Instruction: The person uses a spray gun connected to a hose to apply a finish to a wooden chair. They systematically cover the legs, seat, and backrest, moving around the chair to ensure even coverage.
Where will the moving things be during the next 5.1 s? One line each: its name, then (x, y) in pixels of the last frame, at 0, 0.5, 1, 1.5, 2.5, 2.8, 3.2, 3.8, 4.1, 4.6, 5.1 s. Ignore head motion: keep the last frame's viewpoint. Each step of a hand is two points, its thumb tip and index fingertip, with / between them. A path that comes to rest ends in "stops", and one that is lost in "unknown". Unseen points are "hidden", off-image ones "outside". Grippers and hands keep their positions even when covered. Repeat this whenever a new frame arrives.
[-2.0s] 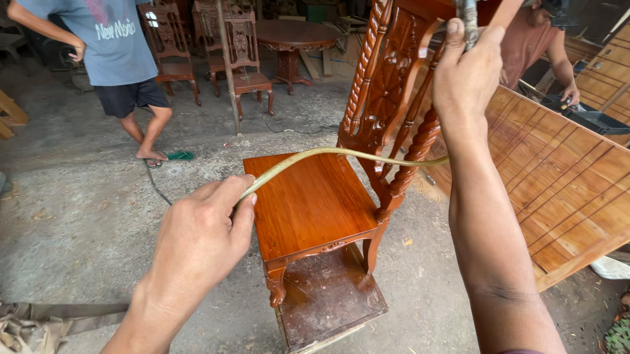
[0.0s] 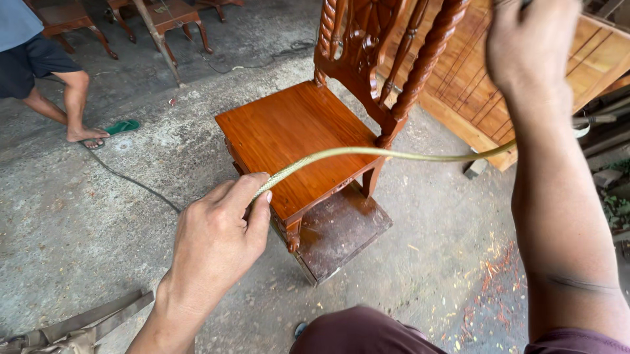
metal spray gun with paint cup: hidden (374, 66) (418, 99) (464, 135) (410, 211) (436, 202) (376, 230) (361, 226) (355, 230) (415, 236) (455, 240)
yellowish air hose: (364, 150) (333, 196) (317, 149) (375, 249) (374, 281) (365, 261) (348, 283) (319, 296) (314, 298) (348, 293) (302, 296)
left hand: (265, 196)/(264, 177) (271, 224)/(272, 213) (238, 249)/(234, 232) (306, 284)/(305, 268) (360, 312)/(352, 302) (336, 308)/(325, 303) (326, 312)/(316, 307) (327, 324)/(317, 318) (318, 327)/(309, 321) (308, 333)/(302, 322) (228, 332)/(228, 321)
right hand: outside/(516, 1) (373, 93)/(399, 97) outside (467, 171)/(481, 176) (406, 224)/(408, 230) (438, 228)/(428, 229) (397, 254)/(383, 260) (361, 234)/(356, 247) (356, 242)/(353, 256) (427, 262)/(411, 263) (445, 261)/(441, 257)

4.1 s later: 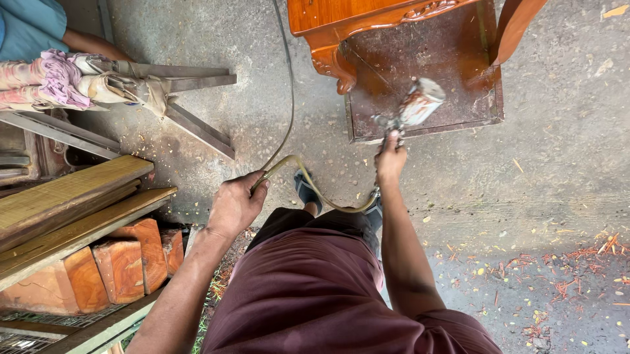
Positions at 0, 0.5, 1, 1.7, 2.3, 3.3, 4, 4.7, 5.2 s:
metal spray gun with paint cup: (404, 116) (450, 155) (457, 181) (529, 62) outside outside outside outside outside
yellowish air hose: (298, 160) (315, 171) (246, 144) outside outside outside outside outside outside
left hand: (266, 183)/(265, 174) (255, 182)/(256, 171) (188, 142)/(193, 133) outside outside outside outside outside outside
right hand: (395, 130)/(384, 145) (438, 194)/(422, 184) (420, 200)/(423, 193) (559, 32)/(535, 58) outside outside outside outside outside

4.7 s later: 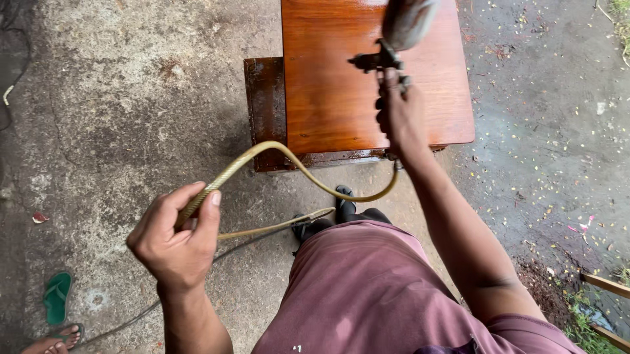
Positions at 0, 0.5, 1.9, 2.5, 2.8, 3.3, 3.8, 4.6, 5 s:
metal spray gun with paint cup: (392, 49) (425, 57) (510, 102) (323, 116) (459, 139) (467, 163) (452, 179) (372, 171) (327, 174)
yellowish air hose: (281, 147) (298, 153) (344, 170) (292, 181) (390, 207) (422, 226) (412, 231) (300, 214) (273, 215)
left hand: (212, 190)/(200, 183) (215, 185)/(207, 182) (267, 194)/(259, 183) (226, 214)/(215, 205) (324, 236)/(318, 226) (375, 259)/(371, 250) (371, 254)/(365, 246) (241, 232)/(235, 225) (215, 232)/(209, 226)
right hand: (392, 69)/(386, 93) (416, 80)/(411, 98) (492, 110)/(479, 111) (331, 155)/(343, 163) (446, 168)/(451, 176) (453, 197)/(460, 201) (444, 216)/(448, 217) (365, 214)/(372, 216) (330, 220)/(341, 212)

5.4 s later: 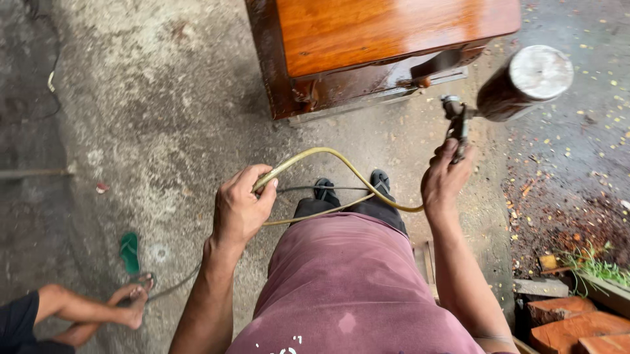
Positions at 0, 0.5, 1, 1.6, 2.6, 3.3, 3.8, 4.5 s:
metal spray gun with paint cup: (477, 111) (348, 136) (375, 85) (395, 128) (557, 29) (435, 5) outside outside
yellowish air hose: (333, 152) (326, 165) (324, 156) (359, 153) (359, 130) (306, 118) (320, 106) (301, 111)
left hand: (273, 181)/(268, 171) (305, 189)/(302, 183) (320, 186)/(312, 182) (327, 188)/(324, 187) (297, 156)/(292, 146) (241, 157)/(237, 148) (248, 147)/(247, 142) (214, 152)/(208, 145)
right hand: (449, 140)/(448, 146) (362, 163)/(367, 147) (388, 96)/(375, 115) (417, 169)/(408, 144) (545, 54)/(524, 69) (429, 44)/(426, 60) (484, 1)/(464, 32) (415, 24)/(411, 52)

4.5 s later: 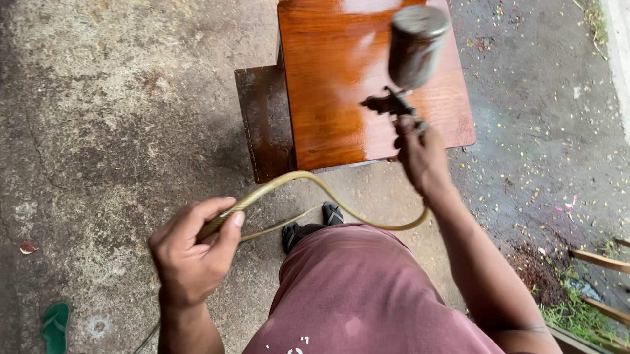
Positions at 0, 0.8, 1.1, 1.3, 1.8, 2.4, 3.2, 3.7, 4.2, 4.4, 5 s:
metal spray gun with paint cup: (404, 88) (448, 60) (369, 60) (345, 53) (480, 45) (396, 35) (451, 7) outside (462, 19) (505, 51) (451, 115)
yellowish air hose: (310, 176) (314, 165) (262, 163) (260, 162) (346, 158) (281, 145) (320, 139) (311, 120) (331, 150) (348, 160) (335, 188)
left hand: (233, 210)/(229, 204) (230, 215)/(222, 204) (190, 224)/(177, 214) (187, 229)/(172, 220) (271, 206)/(264, 196) (209, 214)/(196, 205) (241, 207)/(228, 194) (221, 202)/(214, 194) (238, 208)/(231, 196) (265, 204)/(259, 191) (253, 204)/(251, 193)
right hand: (403, 116)/(397, 133) (448, 75)/(435, 100) (376, 78)/(367, 103) (358, 74)/(352, 95) (479, 59)/(467, 88) (400, 42)/(391, 73) (452, 11)/(441, 50) outside/(450, 26) (463, 33)/(452, 54) (492, 61)/(477, 74) (445, 138)/(439, 155)

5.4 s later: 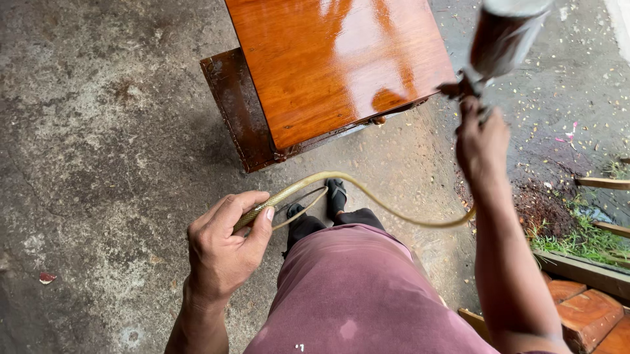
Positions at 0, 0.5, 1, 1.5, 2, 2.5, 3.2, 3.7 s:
metal spray gun with paint cup: (480, 77) (466, 57) (474, 82) (366, 113) (300, 118) (282, 98) (281, 105) (335, 192)
yellowish air hose: (343, 176) (346, 175) (351, 219) (233, 233) (118, 198) (142, 107) (202, 84) (260, 80)
left hand: (268, 207)/(263, 193) (268, 240)/(257, 226) (298, 293)/(275, 284) (165, 308)/(144, 299) (40, 269)/(20, 247) (35, 135)/(40, 119) (150, 54)/(162, 51) (199, 11)/(212, 16)
right hand: (471, 95)/(471, 114) (460, 113)/(444, 115) (467, 133)/(445, 133) (365, 158)/(353, 158) (281, 146)/(297, 136) (245, 129)/(266, 125) (255, 115)/(264, 126) (310, 172)/(313, 183)

